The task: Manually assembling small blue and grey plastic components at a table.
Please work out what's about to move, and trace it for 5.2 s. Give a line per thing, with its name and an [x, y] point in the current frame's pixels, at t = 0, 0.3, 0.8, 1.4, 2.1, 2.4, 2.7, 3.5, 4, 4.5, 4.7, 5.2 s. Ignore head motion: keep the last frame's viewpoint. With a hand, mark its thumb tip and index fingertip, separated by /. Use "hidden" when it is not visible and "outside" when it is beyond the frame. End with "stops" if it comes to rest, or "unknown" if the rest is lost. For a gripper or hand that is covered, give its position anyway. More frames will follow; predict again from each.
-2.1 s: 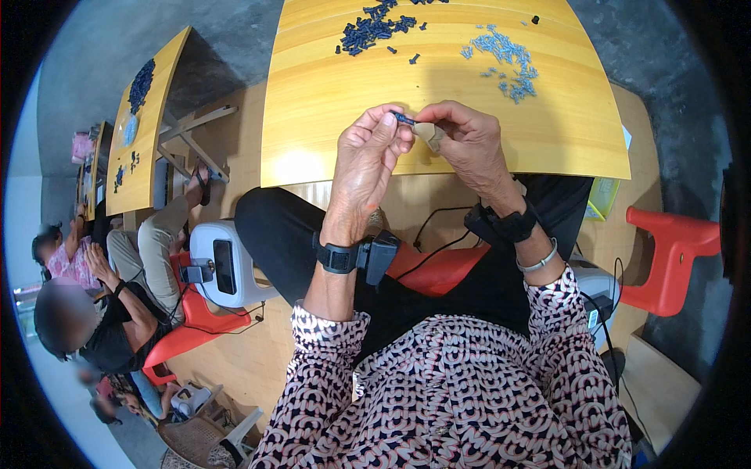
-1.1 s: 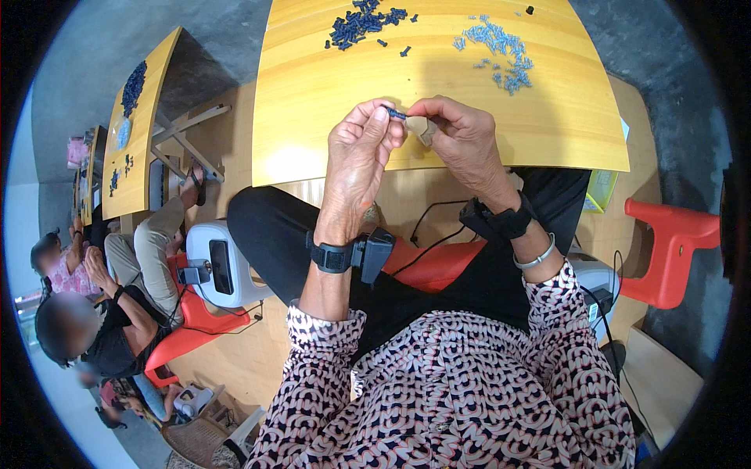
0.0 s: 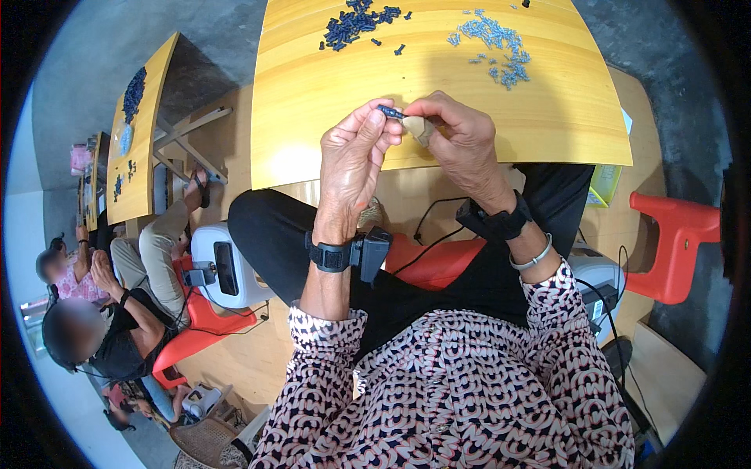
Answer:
left hand: [377, 113]/[390, 103] [379, 113]/[393, 104] [383, 115]/[399, 109] [381, 115]/[394, 103] [386, 114]/[401, 107] [380, 114]/[396, 106] [381, 118]/[397, 110] [384, 116]/[387, 102] [385, 117]/[387, 99] [408, 139]/[397, 96] stops
right hand: [421, 125]/[412, 112] [421, 125]/[412, 113] [417, 124]/[410, 113] [411, 123]/[408, 113] [418, 125]/[413, 116] [409, 128]/[406, 115] [406, 133]/[403, 117] [394, 137]/[384, 103] [404, 132]/[391, 106] [410, 126]/[397, 103] [404, 132]/[398, 105] [404, 133]/[400, 103]

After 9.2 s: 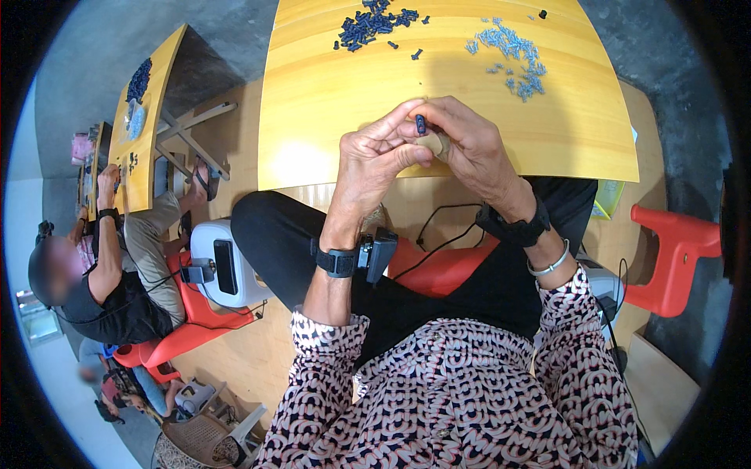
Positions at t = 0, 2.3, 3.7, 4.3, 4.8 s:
left hand: [430, 149]/[417, 100] [396, 121]/[396, 98] [380, 114]/[394, 109] stops
right hand: [419, 144]/[419, 113] [661, 150]/[665, 143] [426, 8]/[422, 6] [438, 13]/[440, 15] [434, 19]/[435, 19]

